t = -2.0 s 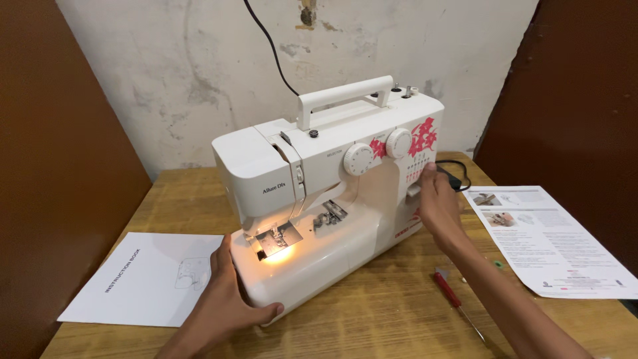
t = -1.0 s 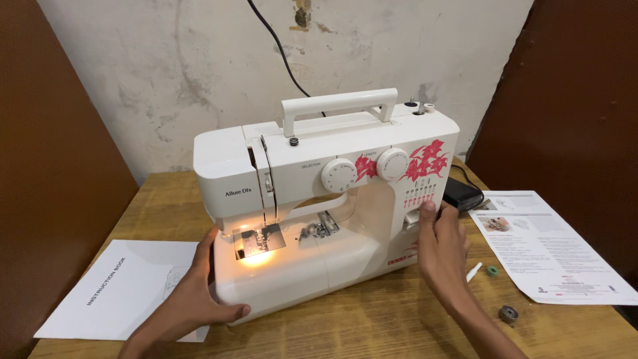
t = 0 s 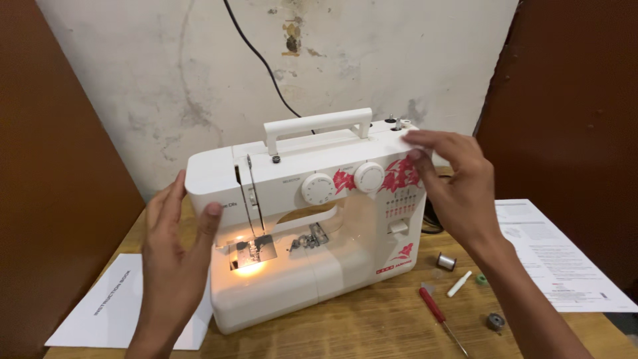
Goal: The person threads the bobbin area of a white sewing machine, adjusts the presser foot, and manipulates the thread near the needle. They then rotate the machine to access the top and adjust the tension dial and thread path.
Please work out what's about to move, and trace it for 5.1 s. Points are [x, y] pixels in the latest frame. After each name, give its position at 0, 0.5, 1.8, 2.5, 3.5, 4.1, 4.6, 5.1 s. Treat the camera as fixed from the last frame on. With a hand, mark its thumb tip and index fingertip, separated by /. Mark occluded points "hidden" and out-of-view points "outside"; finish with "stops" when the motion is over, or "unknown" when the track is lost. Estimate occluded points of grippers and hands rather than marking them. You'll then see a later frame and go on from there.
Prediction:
left hand: [218, 202]/[183, 172] [204, 200]/[179, 173] [198, 193]/[175, 169] [278, 130]/[272, 115] [340, 108]/[337, 118] [360, 124]/[363, 117] [363, 127]/[368, 121] [350, 118]/[350, 118]
right hand: [413, 154]/[407, 138] [409, 150]/[413, 131] [412, 162]/[429, 133] [411, 126]/[405, 120] [411, 124]/[401, 116] [406, 128]/[402, 114] [398, 136]/[396, 115] [399, 137]/[396, 118]

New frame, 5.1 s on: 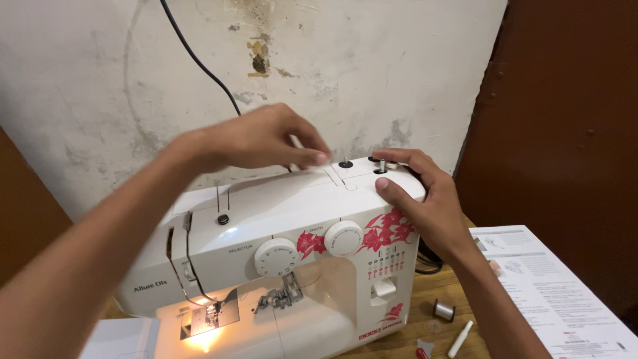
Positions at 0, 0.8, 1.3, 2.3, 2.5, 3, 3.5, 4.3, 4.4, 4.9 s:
white sewing machine carry handle: hidden [281, 183] [282, 179] [286, 175] [285, 169] [281, 175] [283, 181] hidden hidden hidden
left hand: [322, 162]/[323, 159] [229, 189]/[221, 199] [230, 185]/[225, 196] [228, 190]/[219, 192] [223, 183]/[222, 183] [231, 180]/[223, 192] [229, 190]/[221, 197] [305, 152]/[307, 143] [319, 153]/[321, 144] [340, 161]/[345, 155]

